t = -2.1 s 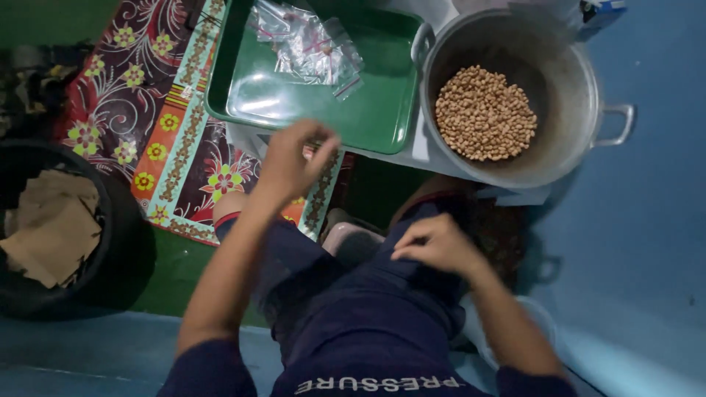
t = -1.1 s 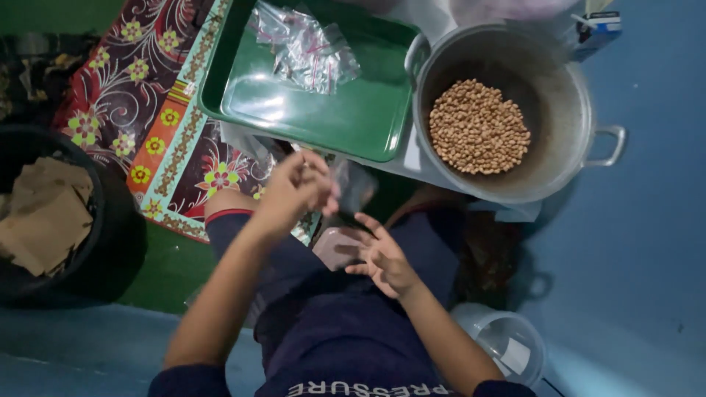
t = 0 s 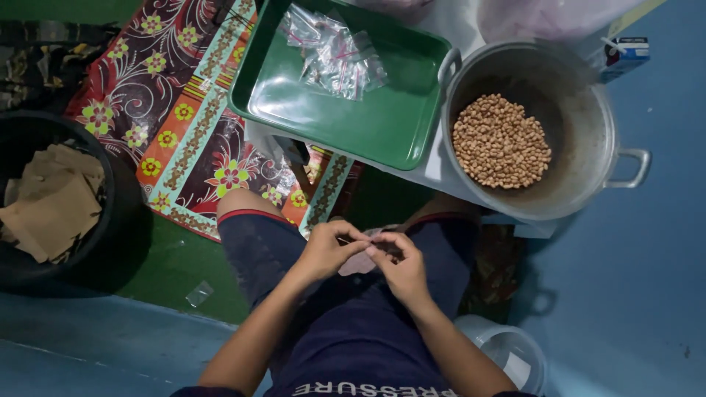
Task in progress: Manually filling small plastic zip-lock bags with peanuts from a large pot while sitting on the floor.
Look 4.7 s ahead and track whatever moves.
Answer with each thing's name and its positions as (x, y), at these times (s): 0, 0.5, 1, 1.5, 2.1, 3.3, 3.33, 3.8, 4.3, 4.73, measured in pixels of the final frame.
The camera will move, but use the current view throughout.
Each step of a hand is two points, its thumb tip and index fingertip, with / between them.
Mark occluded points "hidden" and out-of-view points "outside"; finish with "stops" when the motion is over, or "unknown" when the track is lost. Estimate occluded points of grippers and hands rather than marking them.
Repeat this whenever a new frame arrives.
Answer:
small clear zip-lock bag: (370, 237) (365, 245) (368, 247) (369, 239) (363, 249) (587, 129) (597, 133) (534, 105) hidden hidden
left hand: (367, 248)/(364, 240) (369, 262)/(363, 257) (370, 249)/(367, 257) (367, 246)/(362, 254) (362, 256)/(362, 247) (363, 248)/(365, 242) (364, 249)/(366, 243) (356, 250)/(358, 242) (355, 253)/(356, 243) (342, 214)/(342, 206)
right hand: (365, 251)/(373, 242) (368, 254)/(371, 251) (371, 256)/(371, 254) (371, 252)/(373, 250) (367, 263)/(371, 261) (642, 157)/(632, 155) (639, 141)/(635, 136) (562, 90)/(563, 82) unknown

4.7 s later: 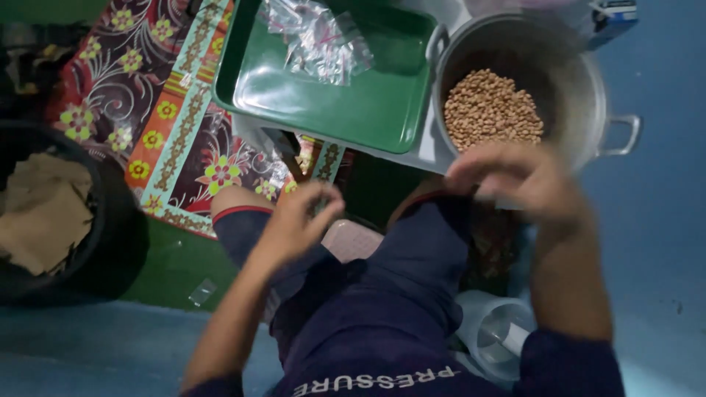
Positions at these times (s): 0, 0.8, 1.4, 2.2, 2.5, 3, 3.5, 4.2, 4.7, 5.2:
small clear zip-lock bag: hidden hidden (345, 224) (361, 221) (359, 241) (362, 235) (366, 245) (538, 106) (535, 105) hidden
left hand: (338, 207)/(337, 199) (312, 75)/(309, 72) (331, 220)/(329, 212) (363, 247)/(359, 239) (364, 250)/(357, 247) (356, 242)/(351, 242) (357, 247)/(352, 241) (358, 242)/(356, 238) (349, 239)/(347, 235) (347, 235)/(344, 233)
right hand: (485, 198)/(465, 167) (377, 280)/(367, 259) (355, 259)/(375, 200) (362, 248)/(368, 237) (363, 246)/(366, 241) (372, 246)/(375, 243) (391, 235)/(387, 228) (571, 99)/(576, 84) (578, 89)/(570, 70) unknown

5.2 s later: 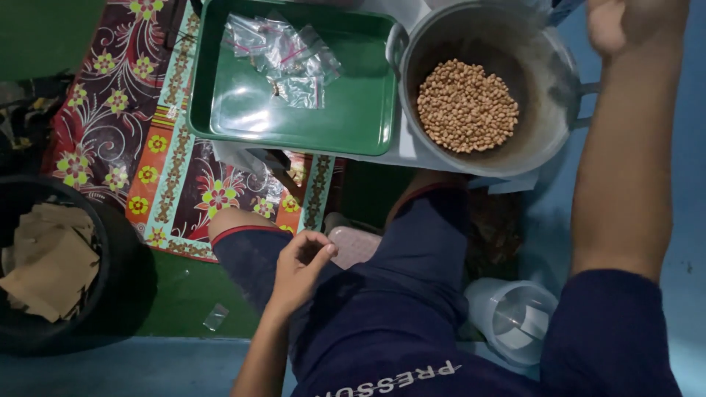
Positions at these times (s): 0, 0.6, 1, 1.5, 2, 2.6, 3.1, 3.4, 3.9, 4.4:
small clear zip-lock bag: (302, 92) (293, 94) (284, 86) (353, 218) (342, 233) (357, 236) (345, 237) (356, 247) stops
left hand: (334, 247)/(331, 245) (302, 112)/(292, 102) (306, 103)/(294, 102) (340, 214)/(341, 212) (323, 234)/(330, 236) (349, 252)/(345, 251) (348, 256)/(347, 255) (350, 245)/(347, 250) (343, 245)/(348, 236) (349, 248)/(346, 233)

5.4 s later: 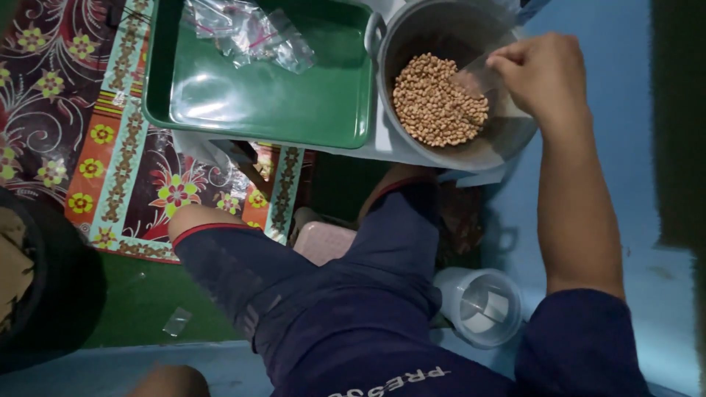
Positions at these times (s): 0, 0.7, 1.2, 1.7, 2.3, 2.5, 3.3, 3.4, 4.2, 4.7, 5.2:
small clear zip-lock bag: (475, 77) (490, 32) hidden hidden hidden hidden hidden hidden hidden hidden hidden
small clear zip-lock bag: hidden hidden hidden (273, 61) (259, 108) (336, 213) (314, 233) (318, 246) (324, 243) (332, 255) (327, 253)
right hand: (499, 61)/(502, 55) (524, 39)/(525, 22) (528, 75)/(506, 46) (372, 278)/(357, 259) (368, 262)/(366, 239) (347, 275)/(370, 208) (344, 244)/(354, 231) (339, 256)/(345, 249) (335, 261)/(333, 257) (337, 261)/(335, 257) (340, 264)/(341, 259)

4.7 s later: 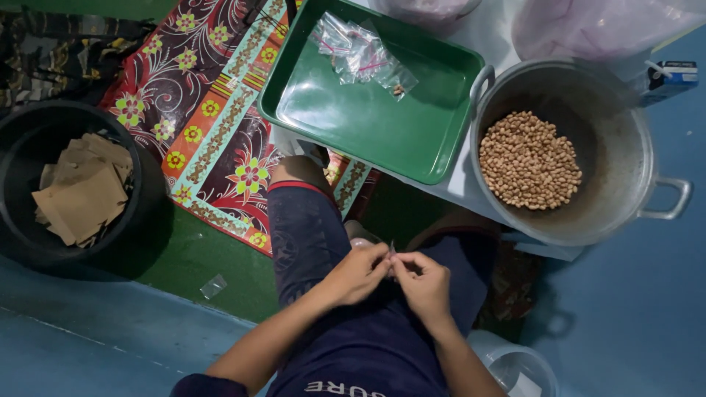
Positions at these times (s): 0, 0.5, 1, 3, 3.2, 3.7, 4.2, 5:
small clear zip-lock bag: hidden hidden hidden hidden hidden (359, 58) (368, 66) (394, 245)
left hand: (392, 262)/(389, 266) (382, 260)/(376, 258) (381, 261)/(385, 257) (373, 239)/(374, 234) (365, 188)/(366, 181) (359, 71)/(358, 71) (358, 78)/(356, 73) (395, 268)/(392, 261)
right hand: (393, 261)/(392, 257) (395, 265)/(398, 260) (423, 260)/(418, 255) (662, 86)/(653, 53) (504, 260)/(486, 232) (404, 281)/(398, 266) (396, 268)/(389, 256) (394, 259)/(399, 256)

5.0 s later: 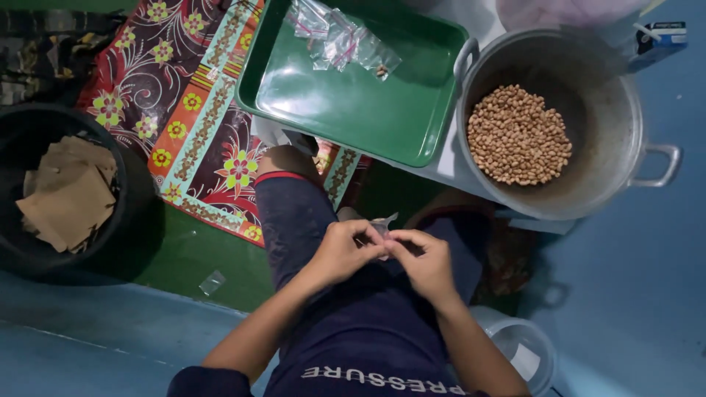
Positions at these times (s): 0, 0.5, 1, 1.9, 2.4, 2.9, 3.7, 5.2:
small clear zip-lock bag: (382, 229) (383, 228) (377, 233) (417, 214) (544, 117) (562, 108) hidden hidden
small zip-lock bag with a few peanuts: (381, 61) (381, 61) (381, 61) (381, 61) (381, 61) (381, 61) (381, 61) (372, 208)
left hand: (385, 252)/(381, 245) (385, 243)/(380, 248) (371, 244)/(374, 236) (365, 227)/(354, 218) (374, 239)/(373, 229) (367, 236)/(367, 228) (359, 235)/(358, 229) (362, 211)/(365, 209)
right hand: (383, 243)/(387, 239) (388, 246)/(391, 241) (389, 238)/(397, 209) (448, 217)/(454, 209) (583, 114)/(588, 100) (609, 99)/(602, 79) unknown

